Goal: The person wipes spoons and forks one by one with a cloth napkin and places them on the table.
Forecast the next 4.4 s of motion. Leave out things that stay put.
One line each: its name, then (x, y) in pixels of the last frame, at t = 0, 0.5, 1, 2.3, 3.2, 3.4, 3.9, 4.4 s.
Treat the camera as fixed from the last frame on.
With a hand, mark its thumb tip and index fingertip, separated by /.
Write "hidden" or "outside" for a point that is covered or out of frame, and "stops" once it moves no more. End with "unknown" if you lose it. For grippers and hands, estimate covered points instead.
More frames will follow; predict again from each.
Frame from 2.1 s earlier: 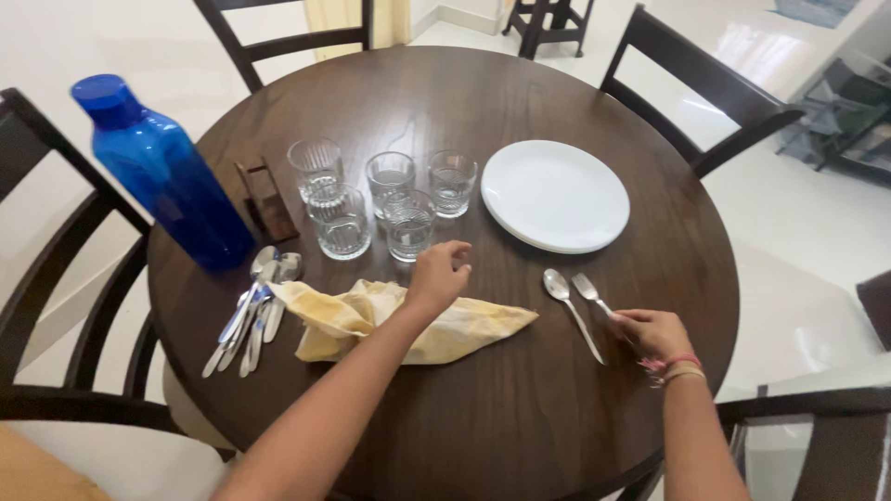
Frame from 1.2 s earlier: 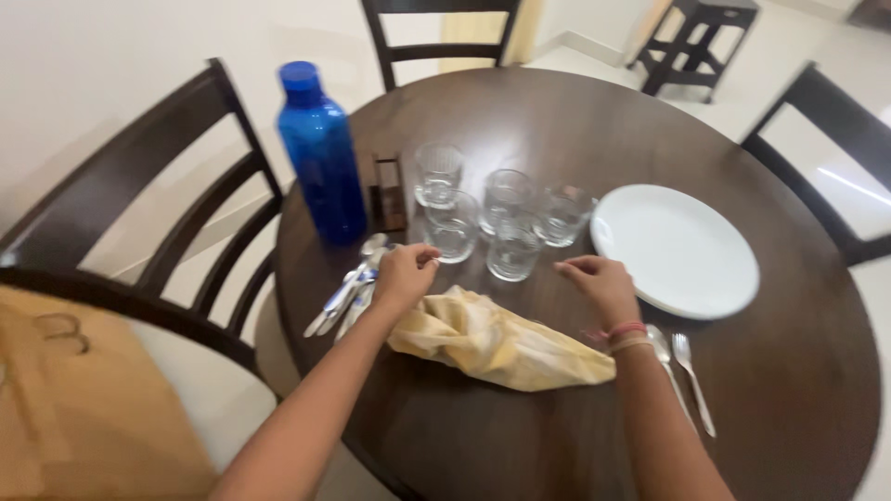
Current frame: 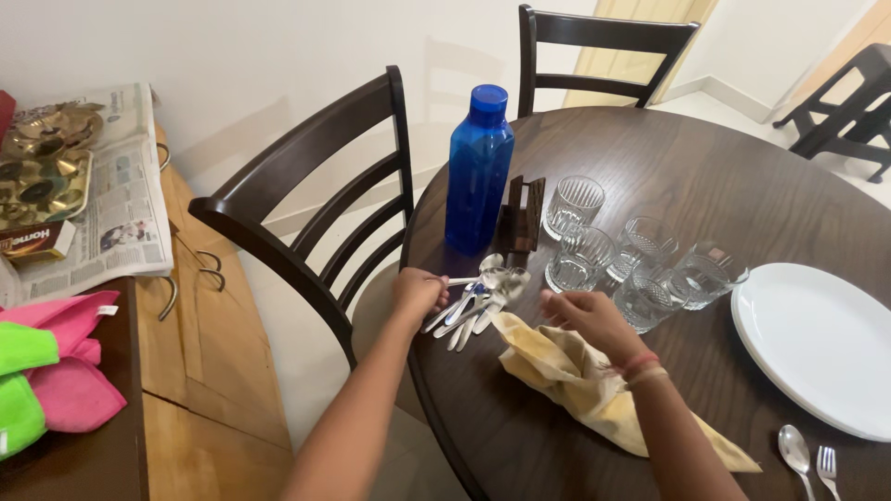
yellow and white cloth napkin: (601, 394) (610, 392) (603, 387) (577, 375) (558, 397) (560, 400) (562, 404) (572, 415)
steel spoon: (471, 281) (511, 321) (524, 324) (547, 329) (523, 315) (524, 312) (536, 336) (496, 304)
left hand: (445, 279)/(447, 287) (482, 320)/(485, 324) (503, 325)/(509, 329) (529, 345)/(536, 353) (513, 289)/(504, 283) (511, 287)/(500, 282) (521, 303)/(513, 305) (467, 254)/(456, 262)
right hand: (545, 296)/(542, 311) (596, 322)/(597, 311) (569, 314)/(564, 300) (593, 282)/(578, 286) (522, 326)/(518, 340) (526, 334)/(514, 347) (534, 324)/(516, 329) (524, 340)/(530, 370)

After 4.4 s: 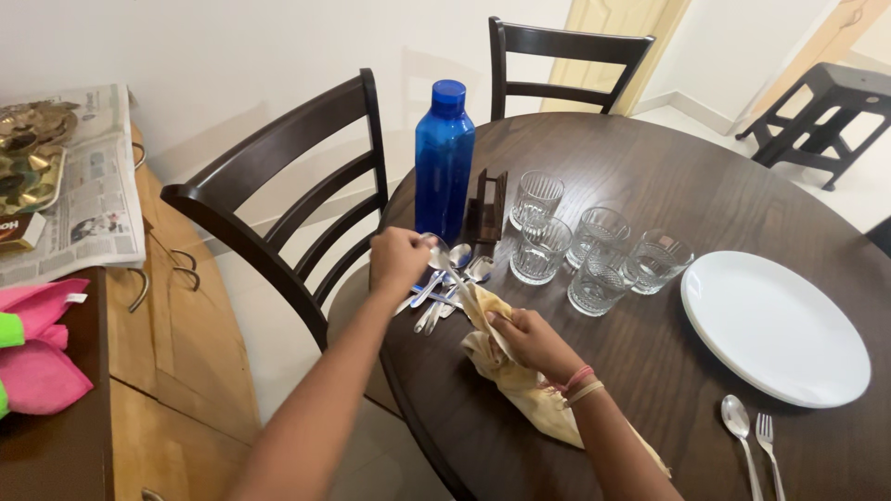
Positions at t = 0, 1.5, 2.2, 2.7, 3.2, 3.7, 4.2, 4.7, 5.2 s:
yellow and white cloth napkin: (532, 385) (545, 407) (545, 385) (540, 384) (545, 385) (532, 374) (543, 369) (532, 375) (535, 392)
steel spoon: (462, 284) (498, 357) (505, 339) (509, 306) (502, 282) (505, 284) (524, 297) (516, 290) (503, 304)
left hand: (435, 237)/(426, 246) (502, 288)/(489, 298) (520, 334)/(505, 327) (499, 310)/(491, 328) (480, 278)/(484, 285) (496, 292)/(502, 285) (513, 302)/(519, 291) (515, 303)/(517, 291) (481, 247)/(486, 252)
right hand: (488, 317)/(494, 346) (492, 309)/(483, 312) (535, 277)/(533, 275) (531, 292)/(519, 285) (535, 292)/(534, 295) (521, 286)/(515, 280) (586, 276)/(562, 276) (530, 284)/(512, 273) (493, 292)/(481, 314)

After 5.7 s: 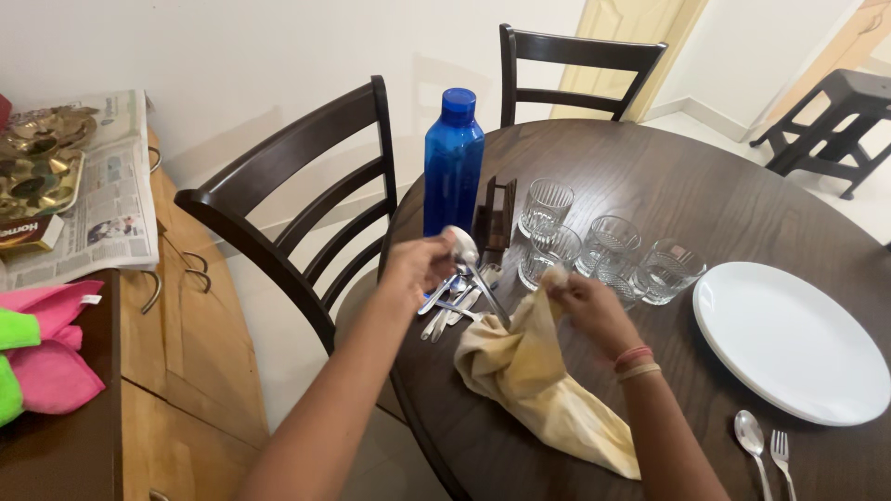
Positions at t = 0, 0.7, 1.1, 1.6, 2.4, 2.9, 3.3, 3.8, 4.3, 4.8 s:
steel spoon: (480, 281) (485, 290) (489, 286) (507, 290) (502, 282) (485, 277) (486, 267) (590, 290) (829, 462) (819, 500)
left hand: (452, 237)/(451, 243) (450, 254)/(455, 257) (465, 268)/(468, 265) (479, 269)/(484, 268) (474, 245)/(477, 243) (448, 229)/(453, 233) (444, 225)/(449, 227) (553, 255)/(555, 269) (647, 329)/(648, 342) (637, 342)/(640, 352)
right hand: (552, 290)/(547, 287) (594, 294)/(597, 299) (573, 289)/(568, 302) (505, 286)/(502, 274) (508, 284)/(499, 315) (511, 312)/(508, 340) (533, 295)/(536, 281) (599, 308)/(598, 298) (827, 475)/(831, 470) outside

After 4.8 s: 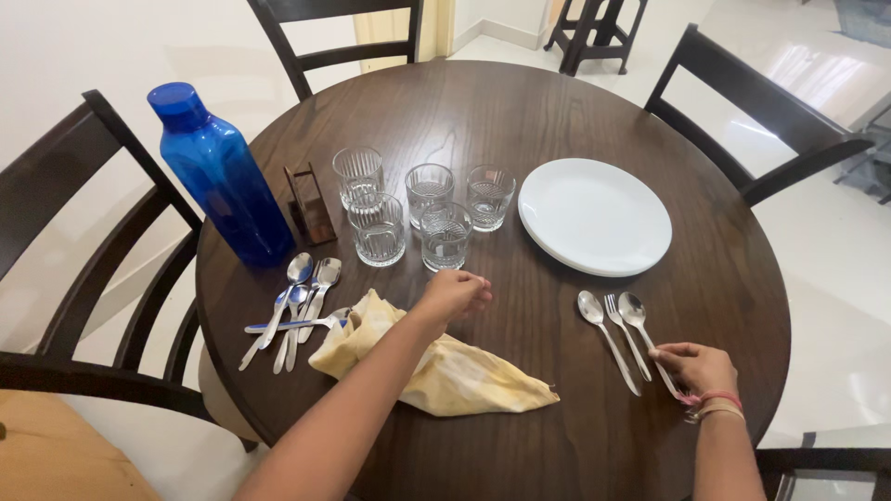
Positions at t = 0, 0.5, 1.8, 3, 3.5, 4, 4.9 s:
yellow and white cloth napkin: (440, 373) (440, 373) (486, 337) (493, 336) (491, 329) (497, 336) (489, 342)
steel spoon: (650, 345) (634, 337) stops
steel spoon: (297, 324) (297, 324) (333, 304) (342, 334) (328, 337) (341, 345) (345, 344)
left hand: (482, 281)/(489, 287) (384, 247)/(393, 255) (332, 310)/(333, 294) (361, 338)/(360, 327) (338, 339)/(339, 343) (347, 342)/(355, 353) (351, 340)/(361, 353)
right hand: (654, 354)/(659, 354) (611, 305)/(618, 299) (440, 269)/(436, 267) (363, 332)/(355, 322) (379, 306)/(372, 295) (383, 320)/(372, 308) (374, 332)/(365, 321)

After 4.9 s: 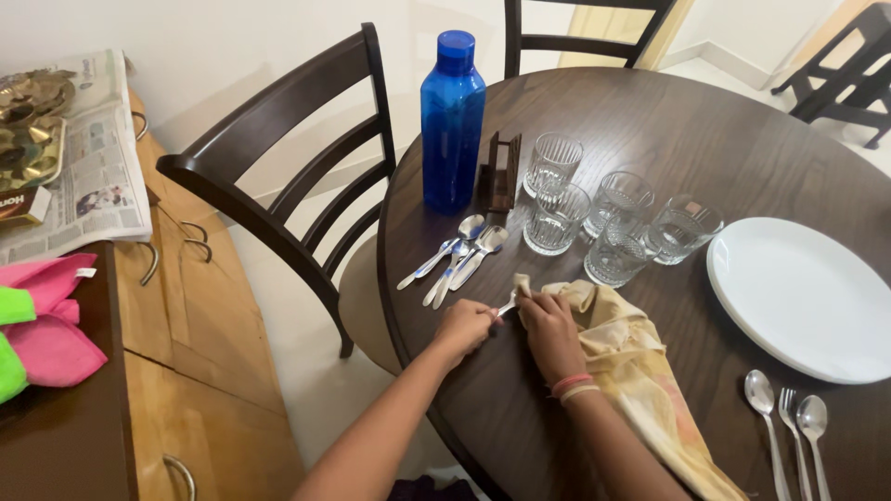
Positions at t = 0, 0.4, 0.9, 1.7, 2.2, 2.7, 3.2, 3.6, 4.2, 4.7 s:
yellow and white cloth napkin: (629, 373) (629, 350) (540, 370) (532, 374) (534, 376) (541, 379) stops
steel spoon: (501, 312) (528, 301) (516, 286) (521, 275) (510, 283) (544, 293) (548, 289) (532, 265) (545, 279) (505, 254)
left hand: (495, 311)/(499, 326) (520, 301)/(524, 320) (515, 285)/(507, 300) (517, 260)/(514, 261) (483, 229)/(478, 243) (520, 228)/(517, 229) (529, 216)/(528, 216) (498, 203)/(496, 204) (517, 210)/(515, 217) (485, 188)/(485, 192)
right hand: (526, 313)/(521, 299) (558, 267)/(552, 263) (553, 249)/(538, 233) (521, 284)/(510, 266) (525, 297)/(508, 305) (539, 269)/(522, 269) (546, 258)/(526, 277) (537, 272)/(522, 278) (531, 252)/(525, 254) (518, 286)/(506, 294)

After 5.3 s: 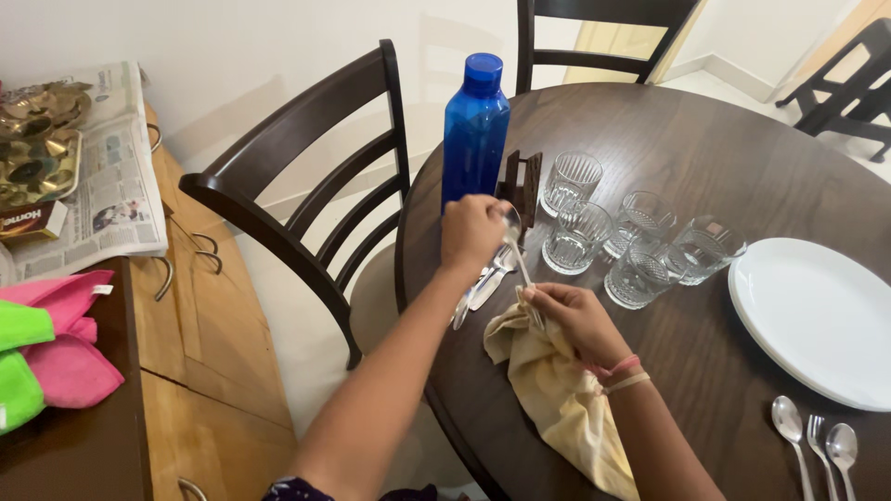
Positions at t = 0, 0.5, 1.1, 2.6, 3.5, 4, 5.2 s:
yellow and white cloth napkin: (560, 392) (572, 369) (560, 377) (560, 368) (576, 392) (566, 374) (522, 367)
steel spoon: (523, 271) (519, 276) (528, 284) (510, 283) (538, 303) (530, 285) (534, 283)
left hand: (505, 202)/(504, 205) (505, 204)/(521, 202) (539, 308)/(521, 312) (501, 291)/(504, 293) (529, 310)/(531, 307) (519, 298)/(518, 303) (533, 289)/(541, 305)
right hand: (532, 291)/(519, 295) (561, 249)/(560, 240) (542, 262)/(537, 275) (529, 277)/(525, 280) (560, 282)/(547, 304) (602, 267)/(573, 272) (554, 260)/(544, 256)

